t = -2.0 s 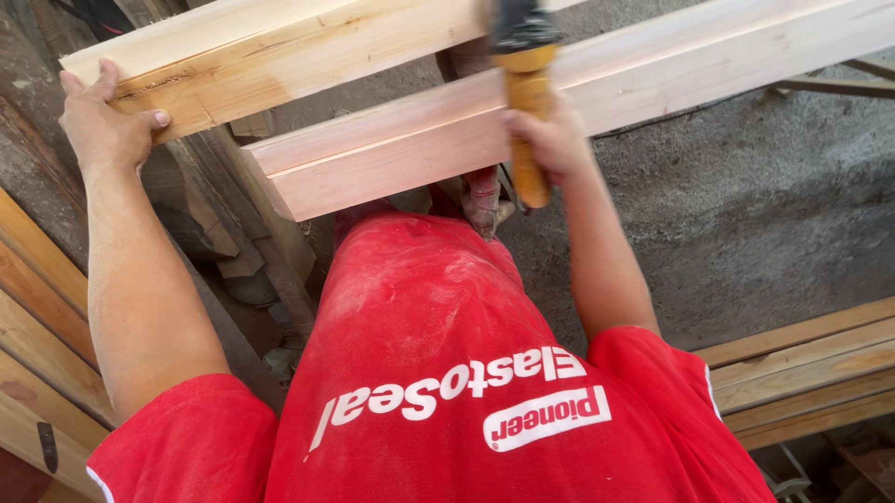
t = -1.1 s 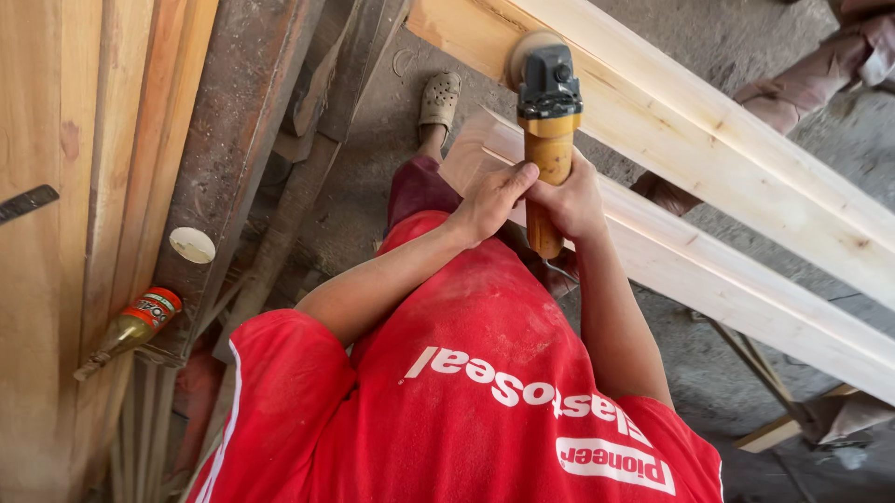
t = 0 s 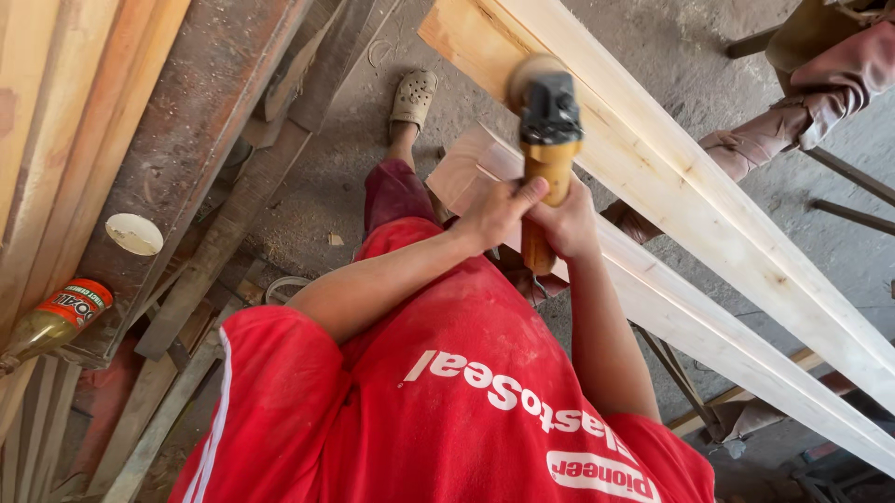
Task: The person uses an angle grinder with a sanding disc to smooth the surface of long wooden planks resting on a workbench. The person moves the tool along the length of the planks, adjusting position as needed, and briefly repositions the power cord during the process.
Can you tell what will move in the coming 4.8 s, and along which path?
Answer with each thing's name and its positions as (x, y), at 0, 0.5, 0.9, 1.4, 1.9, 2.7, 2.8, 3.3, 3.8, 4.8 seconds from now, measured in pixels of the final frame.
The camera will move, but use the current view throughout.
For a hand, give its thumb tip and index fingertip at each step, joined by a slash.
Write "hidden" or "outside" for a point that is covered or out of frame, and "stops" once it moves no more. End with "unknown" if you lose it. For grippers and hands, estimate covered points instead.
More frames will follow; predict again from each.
yellow and black angle grinder: (548, 154) (512, 111) (508, 102) (591, 165) (616, 186) (452, 87) (471, 92) (539, 132) (543, 139) (524, 122)
left hand: (540, 178)/(546, 192) (503, 130)/(526, 138) (502, 133)/(524, 154) (589, 183)/(584, 205) (614, 205)/(592, 217) (449, 113)/(481, 126) (465, 116)/(493, 129) (536, 152)/(536, 185) (538, 154)/(532, 184) (520, 142)/(520, 171)
right hand: (522, 195)/(530, 177) (491, 157)/(499, 131) (493, 158)/(504, 134) (568, 199)/(576, 183) (589, 217)/(587, 201) (442, 141)/(450, 114) (454, 144)/(462, 117) (517, 168)/(527, 149) (519, 170)/(523, 157) (500, 157)/(509, 140)

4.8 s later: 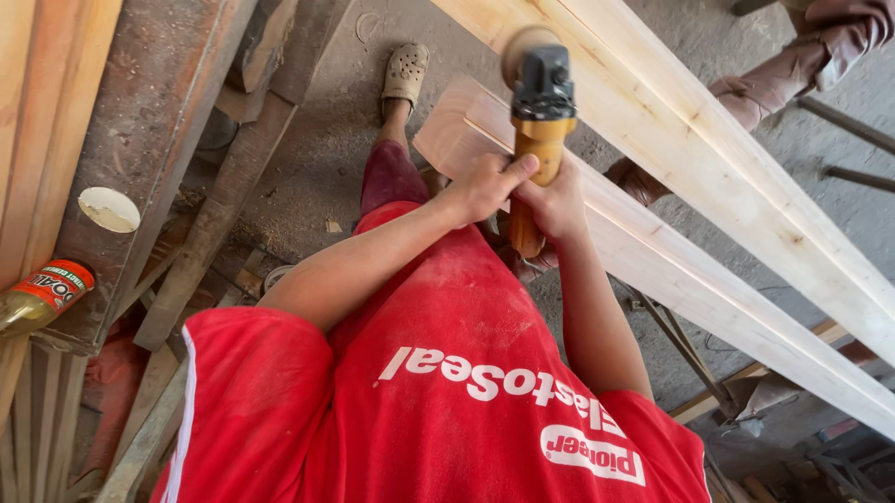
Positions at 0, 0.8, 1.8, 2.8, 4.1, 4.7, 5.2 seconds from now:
yellow and black angle grinder: (540, 137) (509, 113) (525, 122) (518, 136) (612, 163) (690, 241) (642, 175)
left hand: (535, 160)/(529, 184) (503, 143)/(519, 160) (522, 144)/(530, 176) (510, 159)/(512, 178) outside outside (567, 144)/(556, 124)
right hand: (513, 174)/(522, 154) (491, 164)/(502, 136) (498, 167)/(512, 137) (497, 174)/(507, 154) (591, 187)/(600, 176) (669, 246)/(664, 241) (613, 195)/(613, 186)

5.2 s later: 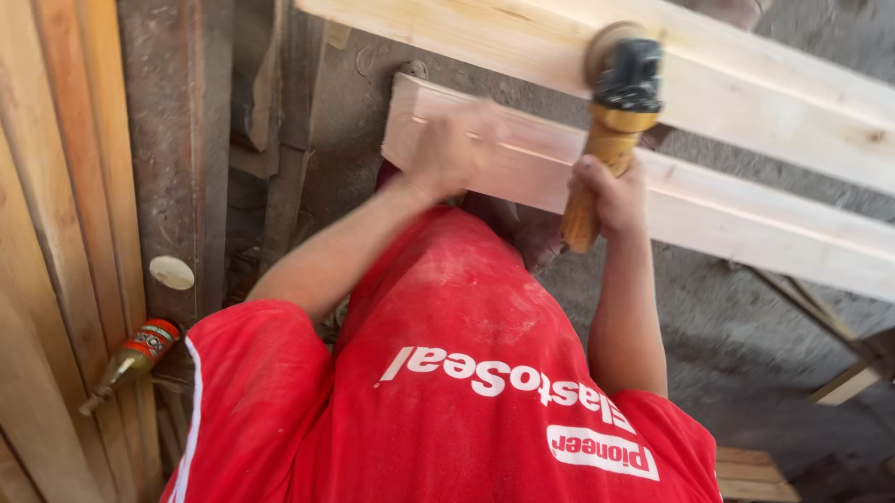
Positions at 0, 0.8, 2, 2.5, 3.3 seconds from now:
yellow and black angle grinder: (615, 129) (404, 64) (367, 38) (439, 68) (620, 150)
left hand: (497, 130)/(490, 114) (398, 89)/(443, 104) (360, 64)/(415, 85) (437, 88)/(459, 130) outside
right hand: (586, 161)/(591, 151) (389, 112)/(404, 91) (366, 91)/(383, 72) (414, 106)/(430, 90) (589, 163)/(594, 155)

